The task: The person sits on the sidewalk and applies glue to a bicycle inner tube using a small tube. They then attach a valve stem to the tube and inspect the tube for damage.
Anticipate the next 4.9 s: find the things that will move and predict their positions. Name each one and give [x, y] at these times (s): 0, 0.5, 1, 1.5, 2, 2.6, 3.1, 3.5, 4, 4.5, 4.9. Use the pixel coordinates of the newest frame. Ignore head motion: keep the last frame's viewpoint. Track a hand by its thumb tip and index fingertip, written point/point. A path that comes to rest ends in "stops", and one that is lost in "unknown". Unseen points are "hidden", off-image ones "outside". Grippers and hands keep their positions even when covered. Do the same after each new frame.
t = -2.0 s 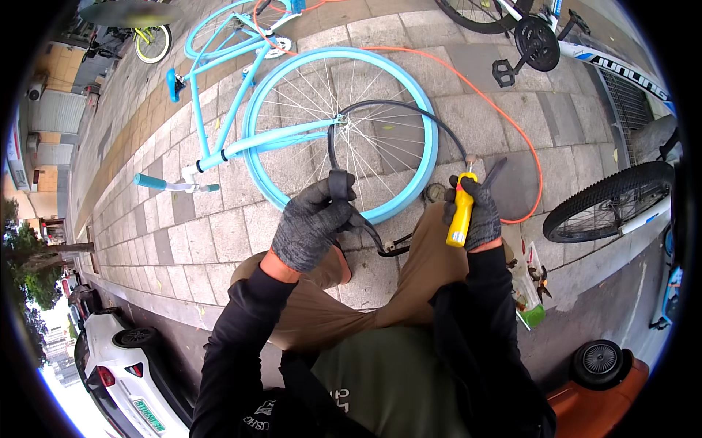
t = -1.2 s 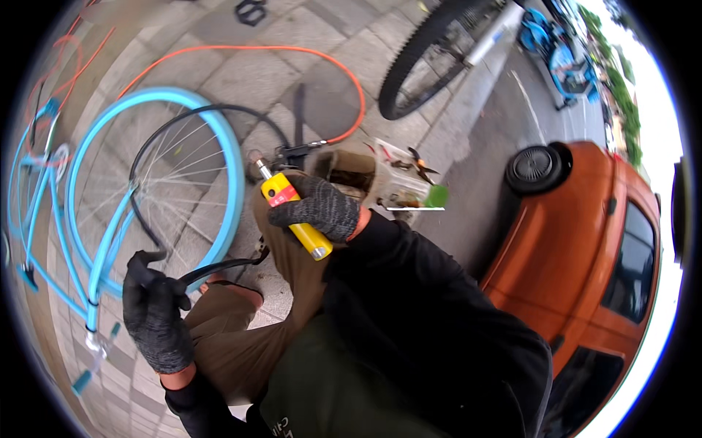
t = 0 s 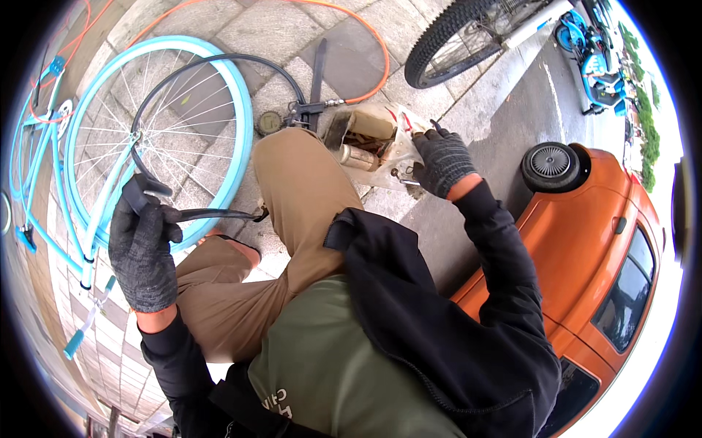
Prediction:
black bicycle inner tube: [138, 191] [140, 204] [144, 208] [149, 190] [127, 185] [110, 206] [95, 240] [112, 189] [121, 132] [162, 106] [184, 94]
yellow rotary grinding tool: [466, 148] [450, 111] stops
white plastic tool container: [378, 145] [364, 127] [372, 134] stops
silver metal canister: [358, 158] [358, 158] [317, 163] [254, 174] [167, 194] [154, 231] [139, 257] [120, 228] [153, 159] [169, 167] [197, 156]
round silver canister lid: hidden hidden hidden hidden [220, 151] [201, 188] [177, 200] [176, 175] [177, 145] [294, 165] [281, 169]
foil strip of tire patches: hidden hidden hidden hidden hidden hidden hidden hidden hidden [186, 164] [210, 152]
left hand: [149, 203]/[146, 179] [153, 214]/[152, 193] [164, 222]/[152, 194] [170, 209]/[157, 180] [142, 188]/[129, 176] [126, 208]/[109, 192] [109, 235]/[95, 227] [121, 184]/[116, 174] [132, 134]/[129, 123] [162, 117]/[170, 112] [181, 107]/[191, 102]
right hand: [418, 165]/[420, 145] [412, 130]/[406, 109] [340, 139]/[343, 136] [365, 136]/[368, 128] [201, 197]/[198, 136] [189, 218]/[188, 173] [169, 208]/[169, 183] [121, 190]/[110, 181] [175, 173]/[172, 114] [296, 179]/[300, 145] [249, 186]/[241, 159]

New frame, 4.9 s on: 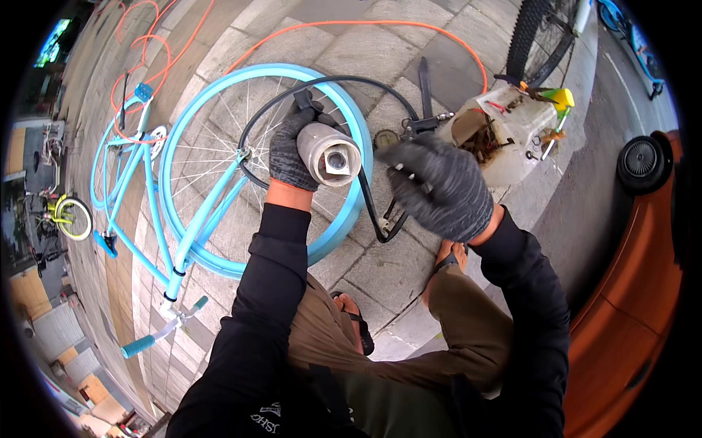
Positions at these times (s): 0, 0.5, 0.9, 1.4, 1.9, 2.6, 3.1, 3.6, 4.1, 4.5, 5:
black bicycle inner tube: [304, 100] [322, 107] [320, 110] [349, 122] [359, 133] [338, 125] [314, 123] [318, 122] [297, 118] [295, 115] [271, 109]
silver metal canister: [328, 154] [343, 169] [346, 165] [370, 189] [373, 210] [373, 186] [332, 166] [341, 172] [323, 168] [322, 164] [312, 174]
round silver canister lid: [412, 179] [398, 179] [387, 178] stops
foil strip of tire patches: [337, 161] [356, 163] [377, 166] [418, 161] [377, 137] hidden hidden hidden hidden hidden hidden
small orange glue tube: hidden hidden [357, 177] hidden hidden hidden [337, 163] [340, 173] [344, 183] [342, 187] [340, 192]
left hand: [302, 114]/[313, 108] [325, 123]/[332, 109] [320, 120]/[330, 117] [353, 139]/[344, 131] [371, 147]/[378, 140] [335, 124]/[344, 123] [291, 120]/[314, 120] [300, 118]/[318, 119] [282, 117]/[300, 120] [280, 115]/[299, 114] [259, 121]/[281, 113]
right hand: [395, 180]/[385, 149] [362, 222]/[362, 200] [401, 168]/[397, 154] [435, 130]/[429, 119] [391, 145]/[387, 130] [399, 120]/[398, 121] [419, 140]/[414, 128] [378, 210]/[366, 194] [363, 208]/[355, 191] [365, 206]/[357, 183] [361, 217]/[351, 189]

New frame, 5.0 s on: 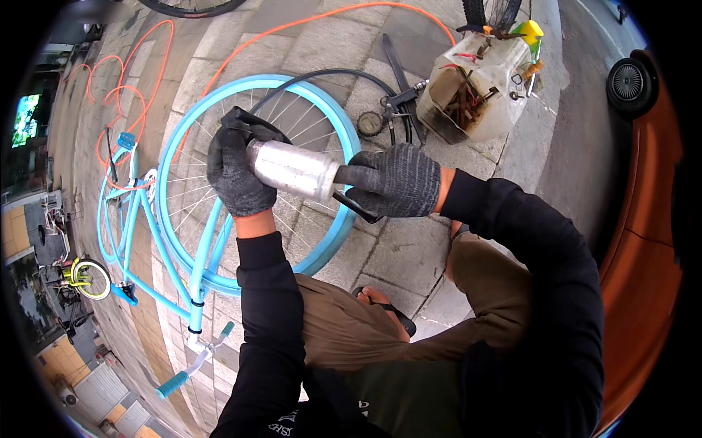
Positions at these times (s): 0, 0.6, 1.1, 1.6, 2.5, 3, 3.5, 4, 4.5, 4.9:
black bicycle inner tube: [236, 118] [243, 115] [197, 123] [205, 125] [314, 131] [329, 129] [339, 125] [342, 123] [335, 123] [314, 125]
silver metal canister: [293, 170] [294, 168] [273, 172] [278, 179] [348, 153] [366, 145] [374, 138] [378, 137] [366, 141] [340, 152]
foil strip of tire patches: hidden hidden hidden hidden hidden [321, 151] [326, 152] [321, 147] [392, 125] hidden
small orange glue tube: [327, 182] [325, 189] hidden hidden [339, 29] [309, 16] [307, 16] [315, 16] [361, 85] [376, 185]
left hand: [227, 132]/[247, 120] [232, 130]/[250, 115] [185, 155]/[191, 123] [201, 158]/[201, 126] [297, 128]/[310, 129] [316, 124]/[328, 127] [329, 123]/[340, 125] [333, 124]/[347, 120] [321, 124]/[338, 118] [308, 120]/[325, 122]
right hand: [356, 202]/[338, 175] [345, 210]/[335, 184] [340, 223]/[321, 166] [330, 230]/[311, 189] [340, 34]/[310, 32] [309, 9]/[281, 6] outside/[277, 5] [322, 27]/[296, 22] [370, 100]/[345, 68] [379, 202]/[358, 183]

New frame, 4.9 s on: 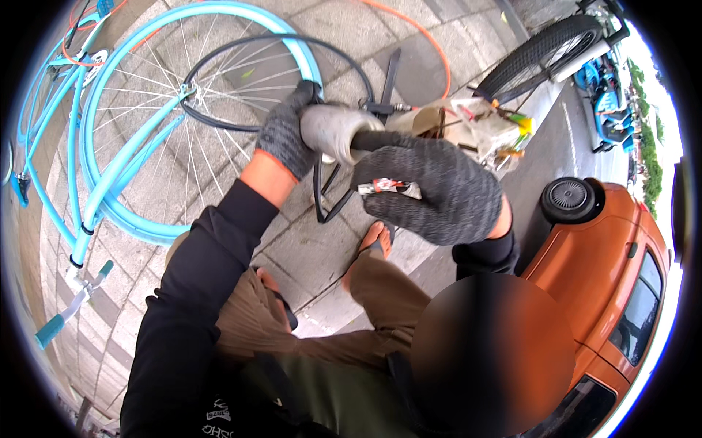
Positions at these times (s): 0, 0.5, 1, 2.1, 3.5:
black bicycle inner tube: [311, 90] [299, 101] [327, 123] [298, 107] [302, 129]
silver metal canister: [338, 132] [399, 165] [393, 194] stops
small orange glue tube: [388, 187] [409, 192] [392, 206] hidden [315, 176]
left hand: [309, 83]/[323, 94] [297, 89]/[304, 91] [350, 146]/[354, 141] [302, 87]/[311, 100] [316, 108]/[316, 111]
right hand: [378, 203]/[365, 176] [407, 202]/[402, 186] [391, 214]/[388, 204] [326, 178]/[325, 141] [336, 197]/[336, 188]

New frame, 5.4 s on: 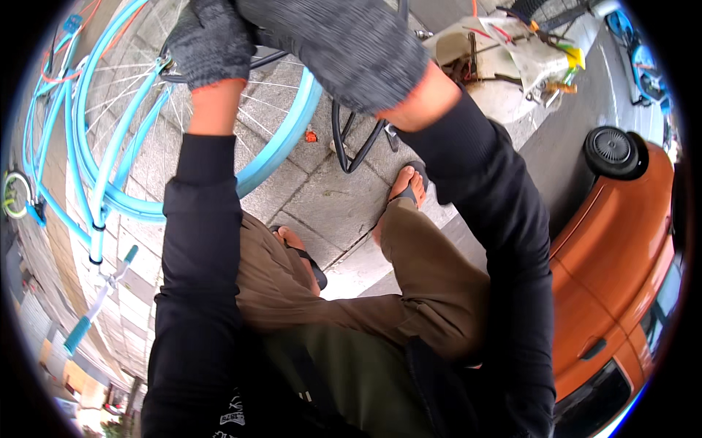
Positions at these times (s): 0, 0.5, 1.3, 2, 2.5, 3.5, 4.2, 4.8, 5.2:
black bicycle inner tube: [269, 58] [316, 35] [316, 35] [316, 35] [316, 35] [324, 114] [192, 111] [171, 58] [258, 54]
small orange glue tube: [310, 136] [336, 130] [353, 126] [423, 64] [432, 69] [358, 45] [281, 242] [321, 204] [238, 50]
left hand: [220, 6]/outside [348, 135]/[339, 100] [332, 91]/[329, 83] [342, 130]/[336, 125] [337, 140]/[312, 121] [327, 142]/[336, 124] [128, 62]/[195, 26] [152, 49]/[126, 39] [225, 40]/[224, 6]
right hand: [278, 30]/outside [372, 58]/[369, 57] [345, 140]/[353, 126] [420, 73]/[411, 70] [429, 71]/[420, 78] [364, 47]/[342, 46] [297, 250]/[288, 243] [328, 212]/[314, 202] [259, 62]/[242, 59]

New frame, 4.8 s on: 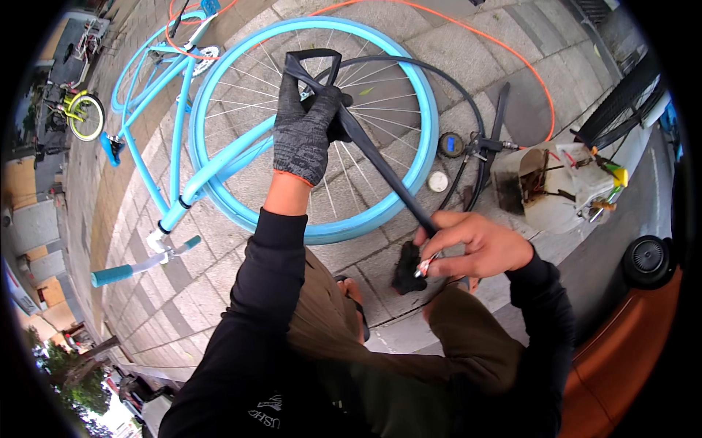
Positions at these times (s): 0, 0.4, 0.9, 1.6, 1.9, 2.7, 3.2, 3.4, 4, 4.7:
black bicycle inner tube: [335, 104] [397, 133] [429, 98] [434, 124] [433, 127] [439, 134] stops
small orange glue tube: [423, 266] [423, 141] [434, 72] [460, 88] [464, 131] [451, 147] stops
left hand: [334, 92]/[302, 65] [395, 118]/[394, 86] [393, 111]/[392, 90] [434, 185]/[432, 136] [434, 174]/[430, 129] [437, 174]/[441, 145] [440, 176]/[443, 144] stops
right hand: [432, 272]/[423, 263] [431, 156]/[415, 145] [449, 76]/[429, 77] [469, 94]/[455, 93] [465, 140]/[459, 137] [452, 152]/[453, 154] [454, 155]/[456, 159] [453, 155]/[457, 158] [452, 164]/[455, 164] [456, 159]/[462, 161]

